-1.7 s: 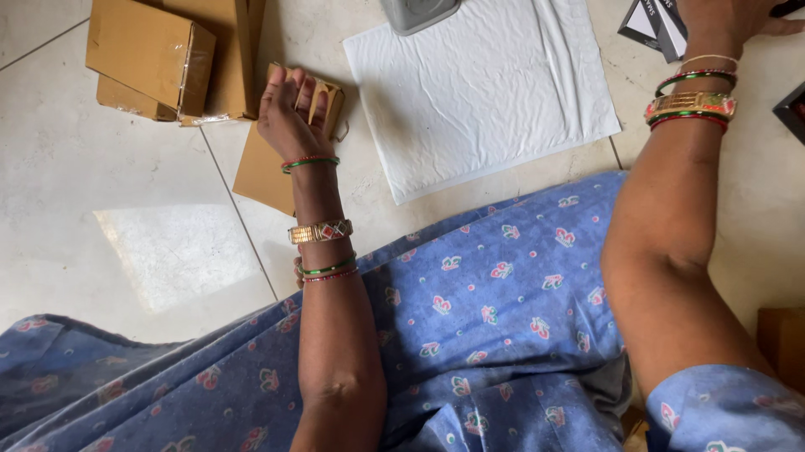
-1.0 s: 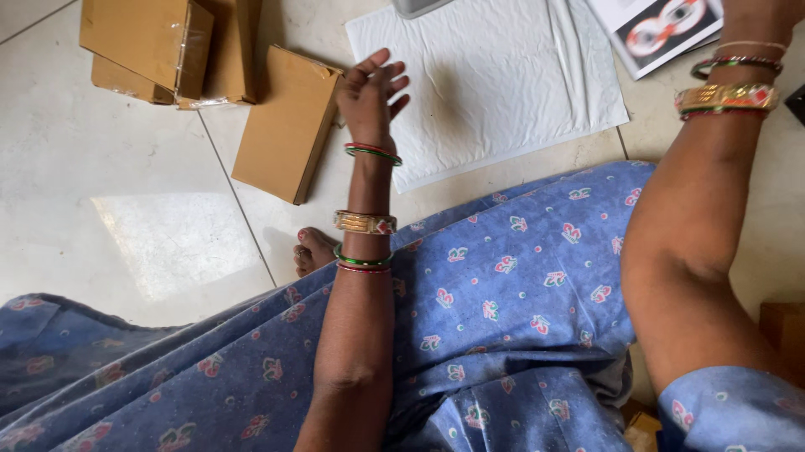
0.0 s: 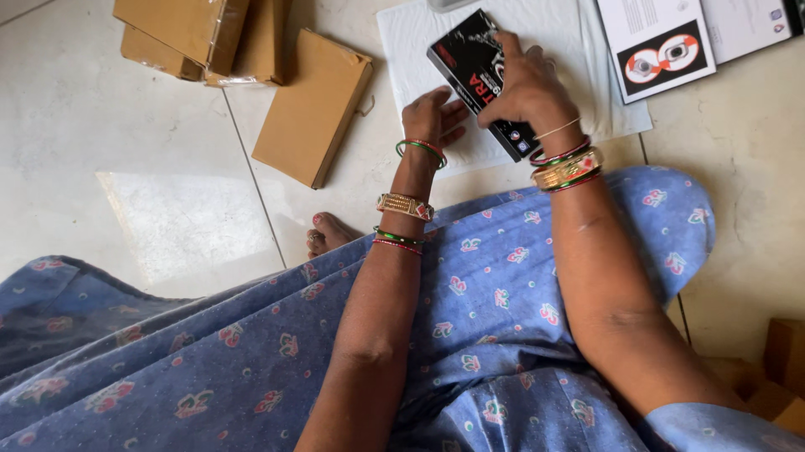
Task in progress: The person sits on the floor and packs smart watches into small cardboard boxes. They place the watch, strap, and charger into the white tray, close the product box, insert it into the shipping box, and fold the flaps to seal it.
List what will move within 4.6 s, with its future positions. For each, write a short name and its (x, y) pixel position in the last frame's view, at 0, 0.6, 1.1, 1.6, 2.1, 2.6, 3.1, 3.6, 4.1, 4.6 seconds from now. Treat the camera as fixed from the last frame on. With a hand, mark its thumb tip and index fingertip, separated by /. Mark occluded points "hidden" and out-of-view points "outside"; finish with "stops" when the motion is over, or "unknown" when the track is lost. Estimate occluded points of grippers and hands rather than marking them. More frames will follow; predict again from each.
black smart watch box lid: (488, 85) (606, 53) (626, 50) stops
white watch tray: hidden (493, 91) (470, 89) (488, 76) (424, 71) (410, 103) (457, 110) (467, 108) (474, 112) (424, 101)
smart watch body: hidden (456, 54) (446, 41) (467, 42) (491, 42) (506, 39) (504, 34) (501, 28) (434, 68) (377, 77)
black watch strap with buckle: hidden (514, 93) (506, 99) (498, 106) (489, 114) stops
white charger cable: hidden (486, 91) (485, 91) (502, 97) (522, 104) stops
left hand: (441, 89)/(448, 87) (452, 86)/(456, 91) (452, 69)/(438, 72) (511, 78)/(490, 70) (405, 49)/(388, 54) (384, 116)/(379, 116) (423, 107)/(419, 102) (434, 108)/(426, 99) (440, 106)/(431, 95) (390, 110)/(383, 106)
right hand: (481, 125)/(501, 30) (559, 70)/(602, 14) (508, 29)/(495, 37) (521, 16)/(496, 41) (513, 37)/(525, 23) (501, 53)/(508, 19) outside/(526, 1) (514, 1)/(498, 22) (445, 72)/(455, 49) (524, 30)/(543, 27)

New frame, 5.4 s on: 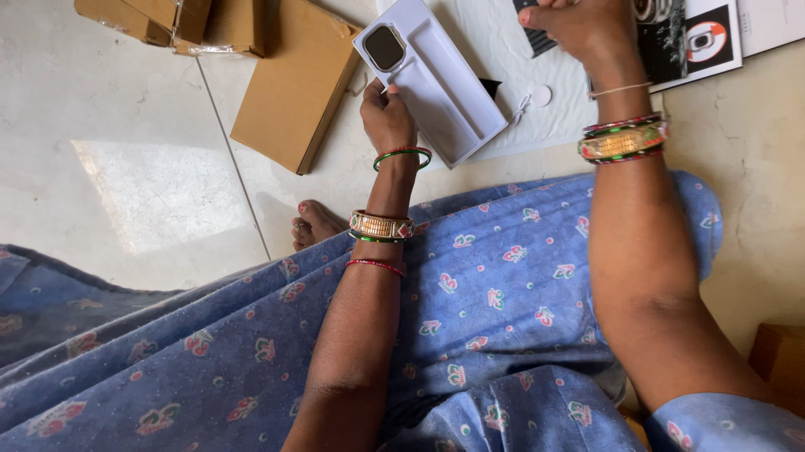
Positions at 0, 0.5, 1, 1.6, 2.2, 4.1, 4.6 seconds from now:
black smart watch box lid: (654, 35) (654, 35) (654, 35) (654, 35) (654, 35) (632, 39) (465, 69)
white watch tray: (430, 82) (428, 73) (388, 60) (412, 66) (412, 66) (437, 68) hidden
smart watch body: (384, 48) (374, 45) (327, 46) (353, 48) (354, 50) (381, 50) hidden
long black watch strap: (535, 25) (451, 69) (415, 53) (442, 61) (447, 65) (468, 69) hidden
black watch strap with buckle: (489, 88) (488, 98) (486, 107) (503, 15) (436, 59) (460, 66) hidden
white charger cable: (532, 100) (532, 100) (532, 100) (532, 100) (532, 100) (452, 109) hidden
left hand: (391, 86)/(387, 79) (385, 82)/(388, 78) (349, 83)/(349, 75) (373, 81)/(378, 77) (374, 82)/(377, 77) (400, 82)/(403, 77) (432, 80)/(432, 72)
right hand: (520, 23)/(538, 18) (480, 58)/(491, 42) (494, 118)/(491, 74) (501, 5)/outside (517, 67)/(532, 51) (581, 37)/(619, 6) (472, 117)/(477, 6)

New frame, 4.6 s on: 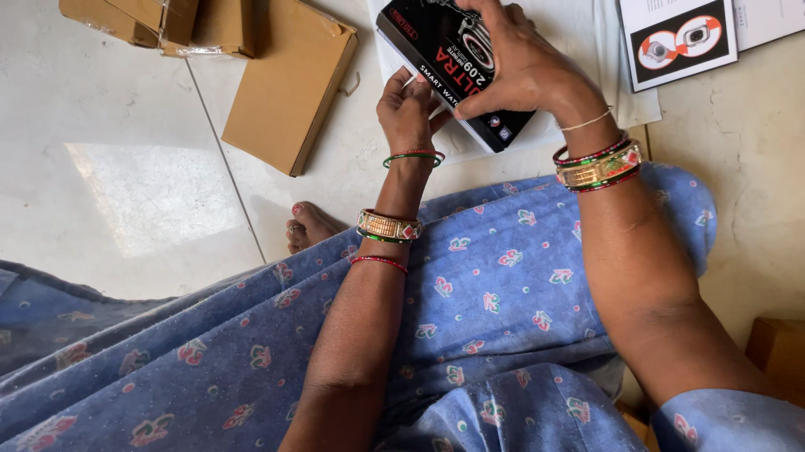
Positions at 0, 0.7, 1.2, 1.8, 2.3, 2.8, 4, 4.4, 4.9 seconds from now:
black smart watch box lid: (455, 65) (452, 69) (462, 70) (461, 75) (458, 65) (458, 67) (380, 39) (486, 35) outside
brown cardboard shipping box: hidden hidden hidden hidden outside outside (492, 127) (492, 127) (492, 67)
left hand: (424, 76)/(424, 68) (415, 55)/(418, 60) (436, 60)/(429, 61) (442, 78)/(431, 78) (438, 81)/(428, 72) (436, 80)/(428, 75) (335, 42)/(333, 51) (465, 62)/(450, 51) (522, 107)/(519, 46)
right hand: (464, 113)/(466, 0) (468, 82)/outside (478, 72)/(476, 50) (525, 9)/outside outside outside (599, 48)/outside (527, 75)/(522, 51) outside

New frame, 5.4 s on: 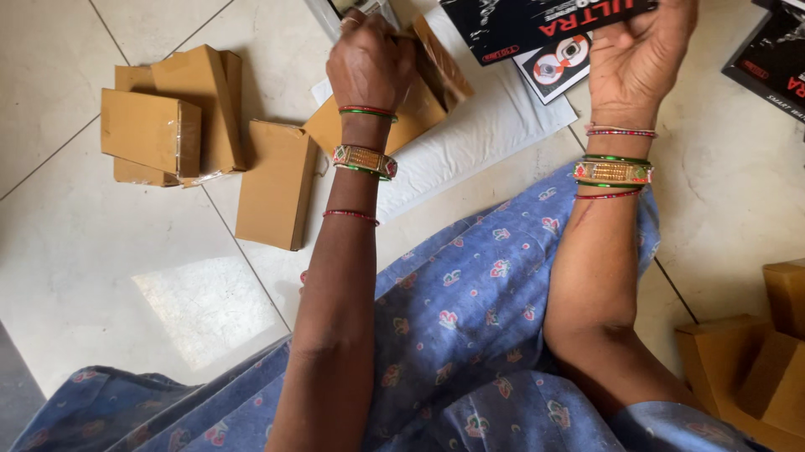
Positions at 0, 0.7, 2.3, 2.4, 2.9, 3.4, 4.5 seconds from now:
black smart watch box lid: (547, 15) (560, 21) (536, 37) (536, 35) (527, 41) (400, 40) (432, 48)
brown cardboard shipping box: (384, 98) (433, 77) (417, 95) (416, 96) (410, 98) (397, 80) (399, 86)
left hand: (400, 40)/(389, 38) (396, 42)/(392, 25) (503, 60)/(444, 21) (501, 58)/(435, 15) (516, 72)/(433, 5) (371, 46)/(357, 22) (391, 50)/(381, 43)
right hand: outside outside/(679, 2) (701, 34)/(714, 27) (696, 31)/(712, 25) (647, 11)/outside (508, 23)/(514, 29) (467, 26)/(478, 48)

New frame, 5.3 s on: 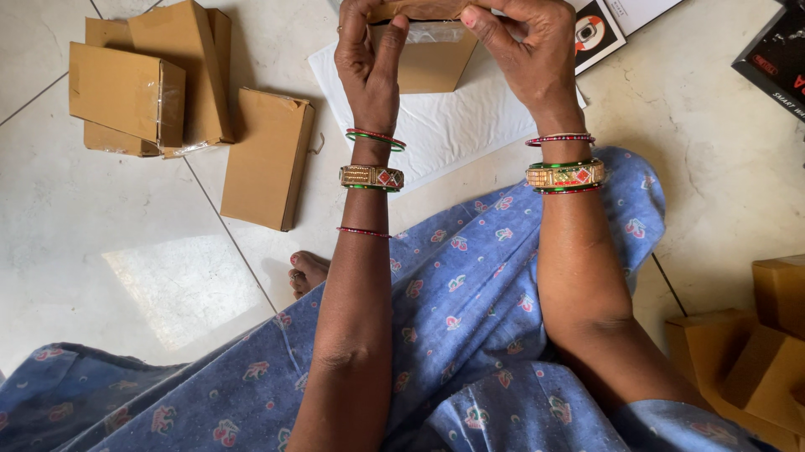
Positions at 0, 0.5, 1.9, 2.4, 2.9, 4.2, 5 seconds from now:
brown cardboard shipping box: (430, 48) (418, 46) (376, 101) (375, 101) (372, 109) (374, 107) (402, 77)
strip of clear tape: hidden hidden hidden hidden (447, 9) (368, 64) (401, 31)
left hand: (399, 22)/(391, 2) (405, 37)/(397, 25) (379, 104)/(365, 79) (376, 101)/(360, 72) (374, 98)/(355, 68) (339, 66)/(318, 67) (390, 105)/(294, 75)
right hand: (469, 13)/(466, 1) (451, 47)/(445, 19) outside (392, 1)/(405, 13) outside/(456, 3) (387, 52)/(403, 29) (428, 33)/(438, 8)

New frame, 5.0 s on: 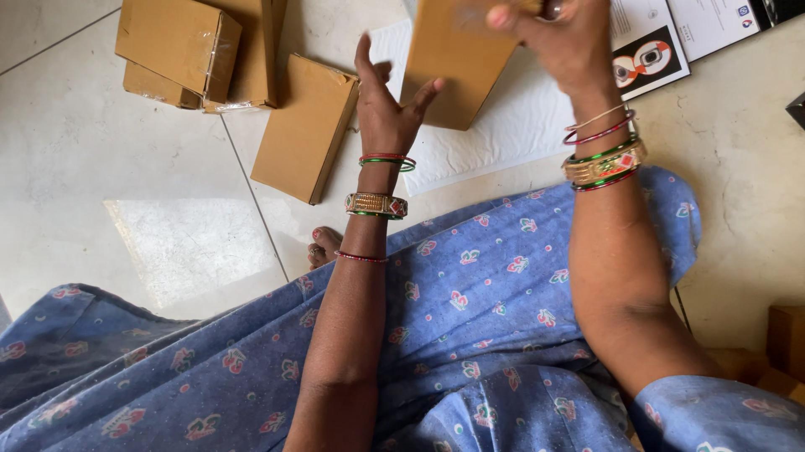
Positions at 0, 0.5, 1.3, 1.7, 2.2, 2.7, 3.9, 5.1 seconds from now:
brown cardboard shipping box: (465, 56) (474, 77) (473, 48) (465, 66) (470, 69) (470, 57) (466, 83) (463, 83)
left hand: (444, 84)/(360, 37) (402, 90)/(401, 101) (334, 70)/(372, 70) (373, 74)/(398, 92) (383, 73)/(401, 91) (332, 67)/(378, 62) (414, 64)/(399, 78) (416, 77)/(402, 104)
right hand: (501, 19)/outside (533, 28)/(541, 41) unknown

